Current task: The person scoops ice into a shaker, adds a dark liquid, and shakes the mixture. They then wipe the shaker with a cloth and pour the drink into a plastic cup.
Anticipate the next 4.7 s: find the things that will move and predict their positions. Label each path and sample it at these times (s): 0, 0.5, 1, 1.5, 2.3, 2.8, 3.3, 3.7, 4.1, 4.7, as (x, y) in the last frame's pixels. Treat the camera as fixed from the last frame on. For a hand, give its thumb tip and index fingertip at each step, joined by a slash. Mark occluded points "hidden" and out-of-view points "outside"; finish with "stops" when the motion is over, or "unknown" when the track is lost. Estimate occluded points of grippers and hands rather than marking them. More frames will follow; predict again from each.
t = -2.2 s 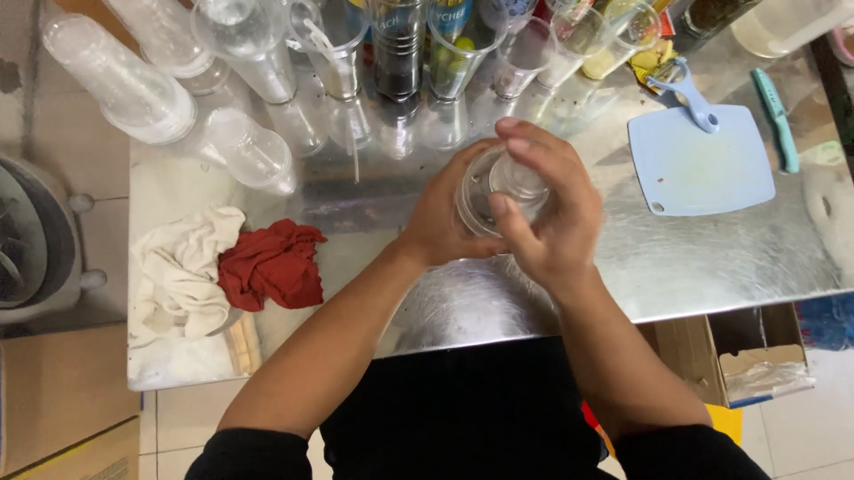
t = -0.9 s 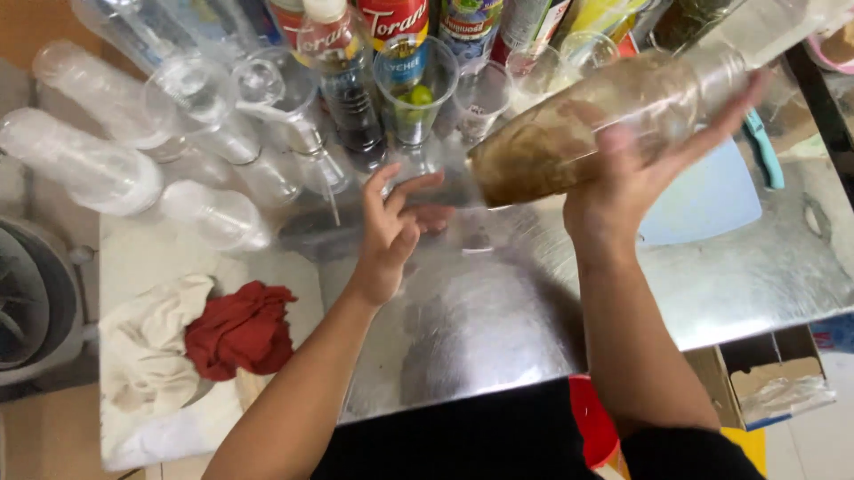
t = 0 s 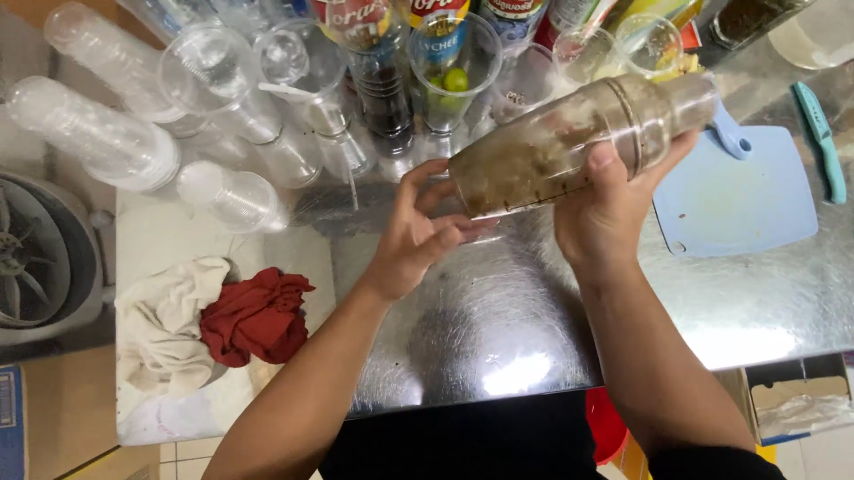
clear plastic cocktail shaker: (576, 147) (505, 147) (475, 163) (550, 178) (484, 165) (433, 167) (573, 148) outside outside outside
left hand: (454, 229)/(445, 166) (373, 182)/(413, 160) (429, 197)/(420, 152) (490, 271)/(476, 190) (395, 190)/(413, 180) (340, 197)/(381, 178) (412, 208)/(423, 140) (694, 156)/outside (475, 70)/outside (704, 192)/(722, 15)
right hand: (597, 148)/(676, 102) (586, 173)/(646, 90) (527, 174)/(573, 105) (615, 167)/(649, 95) (563, 219)/(617, 121) (524, 234)/(575, 123) (616, 220)/(775, 97) outside (616, 33)/outside outside

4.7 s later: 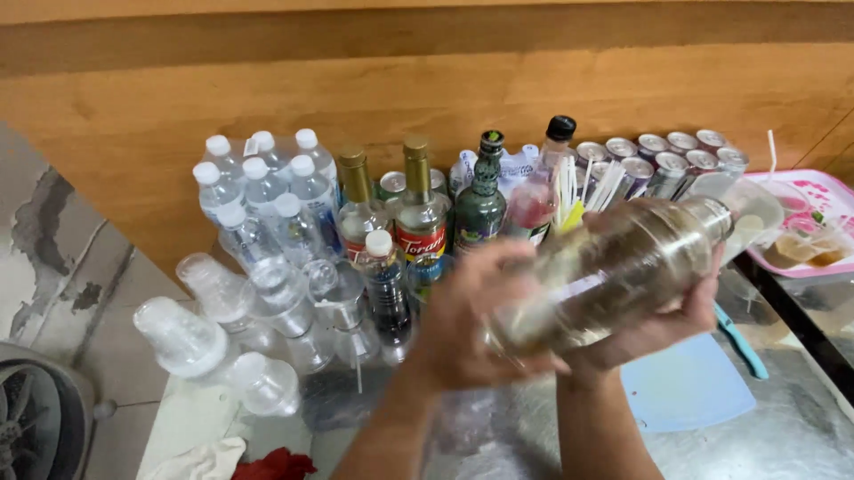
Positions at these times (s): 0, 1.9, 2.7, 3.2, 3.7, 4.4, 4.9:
clear plastic cocktail shaker: (607, 276) (503, 244) (549, 294) (535, 257) (542, 252) (623, 394) (611, 310)
left hand: (552, 360)/(526, 282) (409, 256)/(420, 233) (419, 292)/(430, 270) (454, 278)/(444, 249) (461, 285)/(441, 256) (443, 341)/(454, 316) (451, 321)/(471, 289)
right hand: (695, 274)/(705, 220) (550, 248)/(602, 211) (594, 296)/(641, 269) (612, 306)/(673, 267) (585, 252)/(639, 227) (716, 333)/(651, 289) (575, 324)/(618, 280)

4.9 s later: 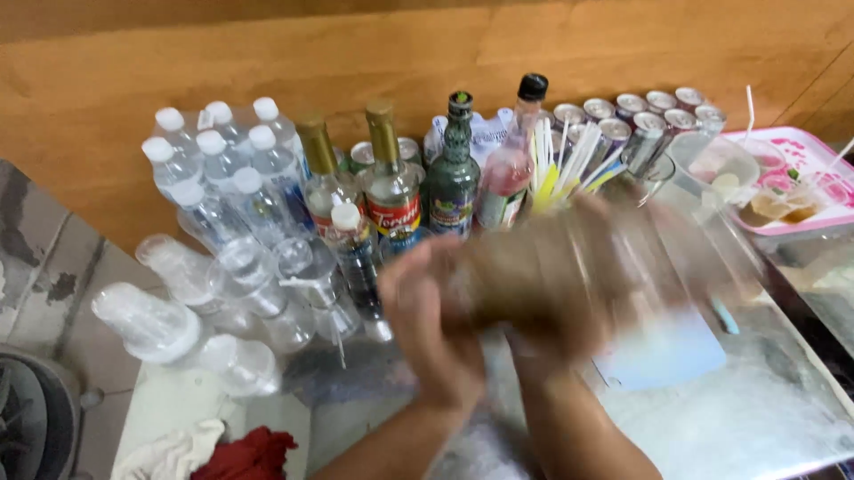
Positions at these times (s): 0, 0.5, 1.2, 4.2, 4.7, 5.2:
clear plastic cocktail shaker: (587, 273) (502, 214) (524, 213) (498, 219) (580, 215) (615, 253)
left hand: (424, 290)/(447, 258) (450, 258)/(426, 225) (436, 259)/(429, 231) (436, 264)/(437, 239) (446, 288)/(442, 237) (461, 273)/(452, 230)
right hand: (552, 290)/(596, 245) (533, 199)/(587, 165) (579, 207)/(623, 186) (495, 226)/(547, 181) (573, 225)/(580, 210) (565, 239)/(622, 243)

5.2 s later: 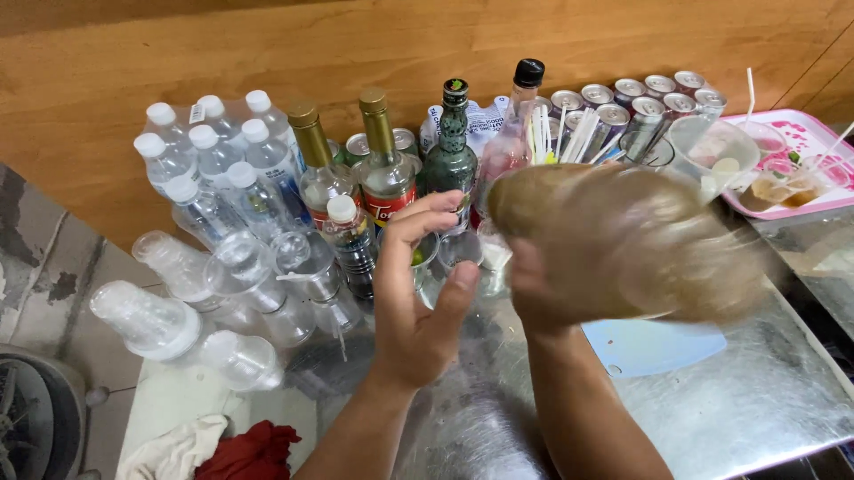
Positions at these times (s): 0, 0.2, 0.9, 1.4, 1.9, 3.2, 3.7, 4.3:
clear plastic cocktail shaker: (621, 240) (534, 212) (581, 190) (582, 192) (579, 194) (430, 234) (344, 271) (349, 249)
left hand: (466, 266)/(456, 221) (462, 265)/(450, 220) (465, 271)/(451, 221) (461, 270)/(450, 221) (461, 267)/(454, 218) (447, 272)/(351, 175) (381, 322)/(267, 240) (309, 270)/(256, 216)
right hand: (569, 228)/(628, 230) (602, 175)/(533, 158) (505, 208)/(667, 184) (575, 202)/(597, 162) (620, 177)/(612, 154) (468, 327)/(486, 181) (445, 304)/(452, 194) (530, 237)/(553, 167)

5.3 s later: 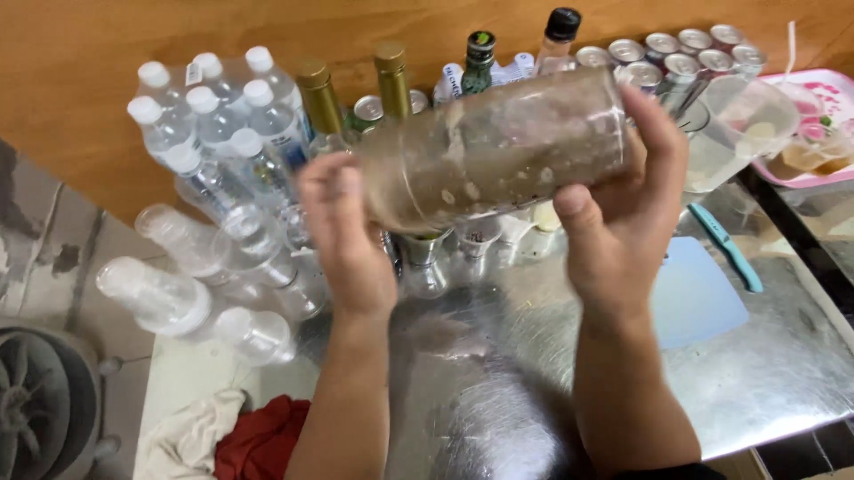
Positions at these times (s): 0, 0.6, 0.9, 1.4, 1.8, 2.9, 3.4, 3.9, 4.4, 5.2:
clear plastic cocktail shaker: (480, 151) (504, 192) (467, 205) (517, 173) (507, 188) (330, 188) (459, 178) (651, 188) (433, 174) (517, 162)
left hand: (349, 178)/(350, 167) (484, 255)/(494, 212) (391, 240)/(402, 212) (368, 217)/(379, 190) (458, 223)/(439, 189) (197, 199)/(221, 182) (327, 182)/(351, 159) (530, 231)/(522, 189) (278, 193)/(311, 171) (386, 200)/(382, 154)
right hand: (561, 205)/(623, 94) (571, 154)/(497, 150) (547, 174)/(514, 161) (583, 186)/(615, 121) (599, 160)/(527, 125) (418, 261)/(453, 143) (549, 218)/(573, 174) (739, 204)/(701, 130) (498, 228)/(523, 137) (582, 187)/(648, 130)

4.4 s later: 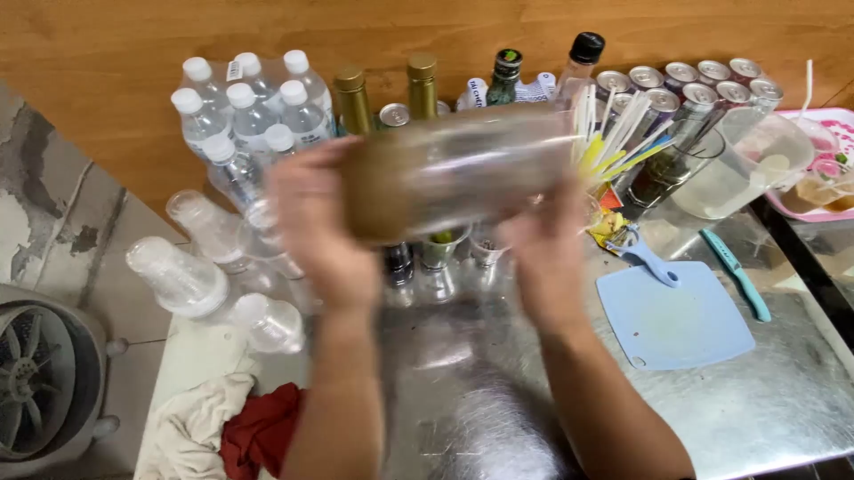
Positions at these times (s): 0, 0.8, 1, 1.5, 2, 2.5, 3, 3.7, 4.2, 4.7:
clear plastic cocktail shaker: (454, 171) (532, 167) (604, 205) (546, 236) (528, 338) (446, 289) (482, 298) (491, 335) (461, 331) (462, 319)
left hand: (310, 178)/(341, 161) (407, 193)/(406, 151) (469, 206)/(461, 169) (476, 305)/(438, 245) (414, 317)/(444, 299) (401, 347)/(400, 311) (445, 381)/(430, 345) (375, 315)/(403, 299) (401, 299)/(423, 292) (492, 425)/(447, 412)
right hand: (511, 225)/(540, 143) (593, 195)/(659, 146) (622, 228)/(728, 164) (624, 212)/(638, 181) (519, 394)/(554, 348) (421, 281)/(444, 218) (531, 275)/(567, 231) (548, 412)/(603, 343) (497, 373)/(541, 336) (504, 229)/(465, 230)

